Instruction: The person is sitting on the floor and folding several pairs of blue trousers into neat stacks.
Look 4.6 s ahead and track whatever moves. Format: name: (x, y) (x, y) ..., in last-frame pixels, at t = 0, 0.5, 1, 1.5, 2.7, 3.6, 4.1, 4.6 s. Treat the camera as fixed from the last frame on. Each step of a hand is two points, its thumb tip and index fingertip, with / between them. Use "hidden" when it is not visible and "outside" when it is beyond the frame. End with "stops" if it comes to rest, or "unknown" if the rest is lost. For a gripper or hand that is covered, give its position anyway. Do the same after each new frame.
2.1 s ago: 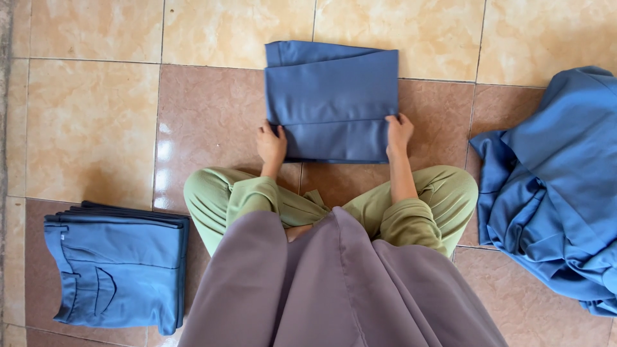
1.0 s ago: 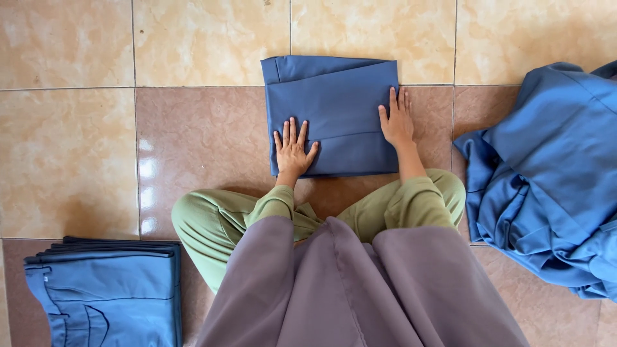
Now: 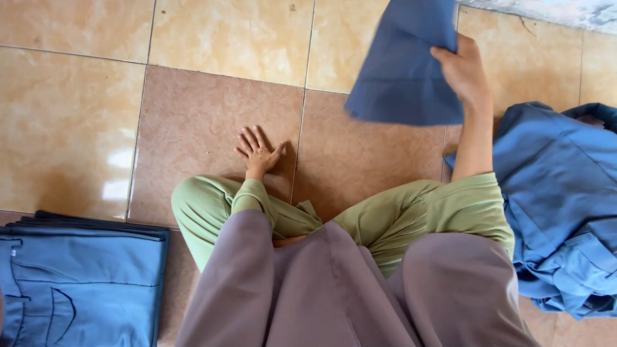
folded blue trousers: (410, 60) (346, 99) (334, 122) (334, 124) (335, 128) (327, 126) (207, 114) (10, 289)
left hand: (284, 142)/(254, 126) (282, 140)/(260, 126) (320, 135)/(307, 111) (320, 141)/(310, 117) (307, 130)/(292, 133) (284, 114)/(281, 119) (131, 149)/(150, 139) outside
right hand: (433, 55)/(432, 41) (332, 160)/(322, 141) (323, 182)/(318, 170) (331, 134)/(343, 114) (372, 133)/(378, 135) (371, 111)/(378, 109) (265, 71)/(270, 64) (36, 216)/(48, 205)

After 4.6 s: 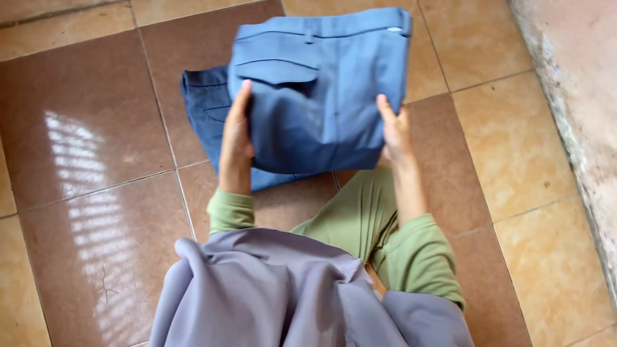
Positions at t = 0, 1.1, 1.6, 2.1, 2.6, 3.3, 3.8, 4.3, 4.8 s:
folded blue trousers: (318, 93) (247, 117) (254, 118) stops
left hand: (248, 84)/(257, 89) (233, 131)/(194, 122) (265, 127)/(239, 118) (268, 129)/(243, 118) (271, 129)/(246, 121) (402, 143)/(394, 120) (477, 219)/(476, 196) (516, 310)/(520, 288) outside
right hand: (384, 95)/(384, 95) (302, 131)/(314, 112) (269, 136)/(273, 114) (273, 138)/(278, 115) (276, 140)/(281, 119) (396, 154)/(414, 133) (465, 225)/(493, 217) (508, 315)/(539, 322) outside

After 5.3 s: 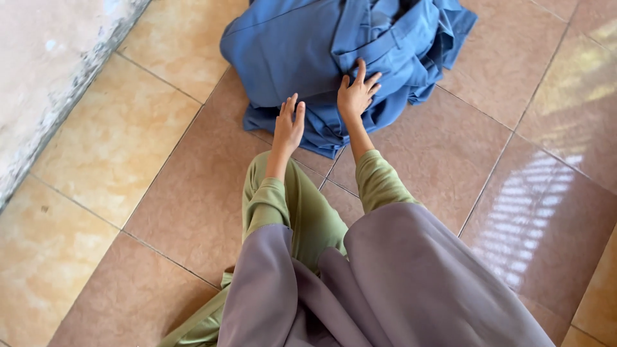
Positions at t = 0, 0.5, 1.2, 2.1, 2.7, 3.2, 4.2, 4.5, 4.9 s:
loose blue trousers: (323, 48) (338, 57) (319, 96) (218, 117) (129, 226) (162, 229) (107, 262) (89, 286) (86, 304)
left hand: (302, 106)/(296, 96) (311, 94)/(306, 92) (265, 100)/(276, 98) (164, 230)/(176, 222) (141, 262)/(151, 256) (176, 263)/(180, 265) (64, 285)/(55, 293) (55, 335)/outside (112, 316)/(73, 296)
right hand: (345, 78)/(360, 62) (359, 73)/(367, 63) (387, 79)/(366, 91) (234, 105)/(217, 123) (101, 194)/(114, 207) (166, 223)/(182, 205) (153, 172)/(135, 171) (110, 169)/(75, 175) (60, 235)/(35, 255)

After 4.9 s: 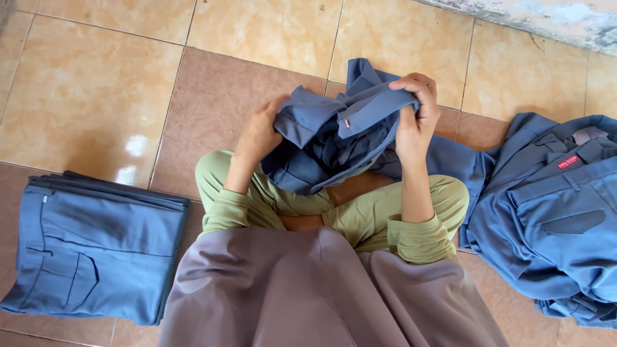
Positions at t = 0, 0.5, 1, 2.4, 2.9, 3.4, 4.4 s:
loose blue trousers: (342, 135) (336, 140) (330, 141) (324, 123) (313, 126) (303, 130) (345, 40)
left hand: (271, 131)/(287, 93) (284, 108)/(278, 91) (293, 109)/(303, 76) (257, 78)/(262, 54) (213, 67)/(199, 67) (212, 80)/(197, 75) (163, 48)/(155, 31)
right hand: (404, 92)/(391, 83) (366, 100)/(372, 89) (316, 132)/(314, 97) (340, 135)/(339, 117) (353, 156)/(348, 147) (340, 117)/(333, 110) (447, 102)/(449, 84)

